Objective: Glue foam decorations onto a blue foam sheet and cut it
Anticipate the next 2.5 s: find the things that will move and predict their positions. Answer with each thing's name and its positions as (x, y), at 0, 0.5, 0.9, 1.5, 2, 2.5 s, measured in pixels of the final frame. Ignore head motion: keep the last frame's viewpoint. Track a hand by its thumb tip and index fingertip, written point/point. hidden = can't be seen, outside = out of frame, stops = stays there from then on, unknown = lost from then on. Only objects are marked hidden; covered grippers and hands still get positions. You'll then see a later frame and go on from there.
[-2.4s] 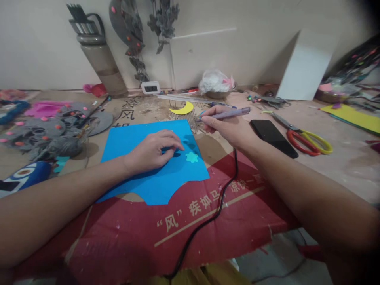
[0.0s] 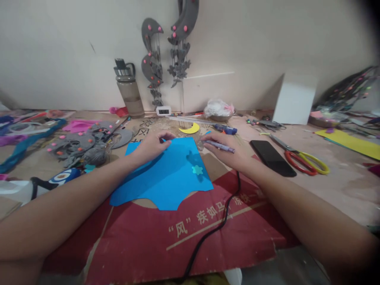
large blue foam sheet: (164, 173) (164, 171) (162, 172) (150, 168) (141, 114) (191, 64)
lavender pen: (220, 146) (222, 169) stops
small teal foam star: (197, 170) (197, 170) (202, 163) (203, 171) (205, 178) (205, 178)
left hand: (171, 142)/(174, 139) (165, 147)/(161, 140) (165, 148)/(159, 140) (156, 130)/(147, 128) (138, 84)/(117, 81) unknown
right hand: (205, 146)/(201, 145) (217, 158)/(209, 159) (198, 169)/(193, 160) (200, 171)/(201, 171) (206, 137)/(213, 126) (214, 118)/(215, 110)

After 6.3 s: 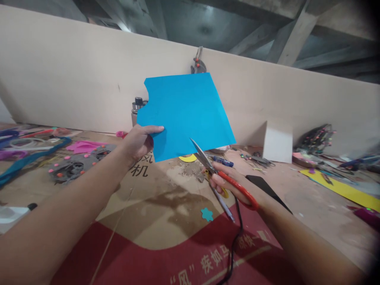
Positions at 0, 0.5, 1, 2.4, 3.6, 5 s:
large blue foam sheet: (185, 115) (187, 119) (188, 119) (194, 119) (202, 121) (205, 121)
red and yellow scissors: (220, 176) (217, 177) (216, 178) (212, 182) (212, 180) (215, 185)
left hand: (168, 126)/(165, 109) (170, 129)/(168, 113) (170, 129)/(167, 112) (173, 132)/(171, 114) (186, 138)/(182, 123) (189, 140)/(184, 124)
right hand: (212, 177)/(210, 180) (209, 179)/(213, 183) (208, 180)/(211, 185) (204, 180)/(208, 186) (208, 174)/(207, 184) (208, 174)/(209, 190)

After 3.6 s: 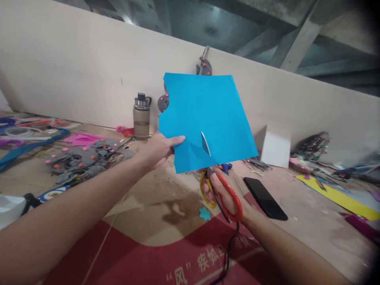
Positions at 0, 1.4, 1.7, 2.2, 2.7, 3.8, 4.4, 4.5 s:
large blue foam sheet: (205, 120) (209, 121) (208, 122) (203, 128) (210, 125) stops
red and yellow scissors: (214, 179) (216, 184) (216, 183) (217, 184) (219, 185) (220, 187) stops
left hand: (190, 136)/(186, 122) (192, 138)/(187, 122) (193, 139)/(188, 124) (177, 123)/(179, 121) (184, 129)/(183, 124) stops
right hand: (209, 174)/(207, 184) (210, 173)/(209, 189) (208, 172)/(211, 189) (206, 174)/(210, 185) (206, 178)/(213, 190) (206, 177)/(214, 185) (208, 182)/(216, 186) (209, 182)/(215, 187)

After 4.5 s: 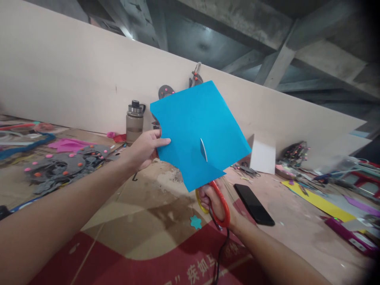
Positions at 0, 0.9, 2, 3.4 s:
left hand: (176, 140)/(177, 134) (178, 139)/(179, 133) (182, 145)/(182, 136) unknown
right hand: (200, 189)/(206, 194) (198, 188)/(205, 202) (199, 184)/(209, 196) unknown

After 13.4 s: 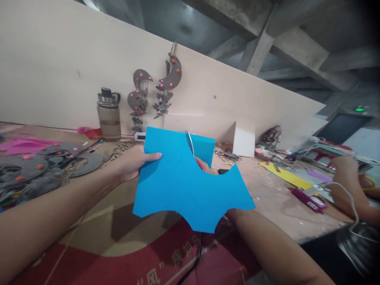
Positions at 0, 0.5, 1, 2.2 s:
large blue foam sheet: (178, 179) (156, 166) (144, 161) (141, 162)
left hand: (169, 155)/(168, 149) (145, 139)/(148, 135) (134, 137)/(137, 133) (127, 141)/(132, 139)

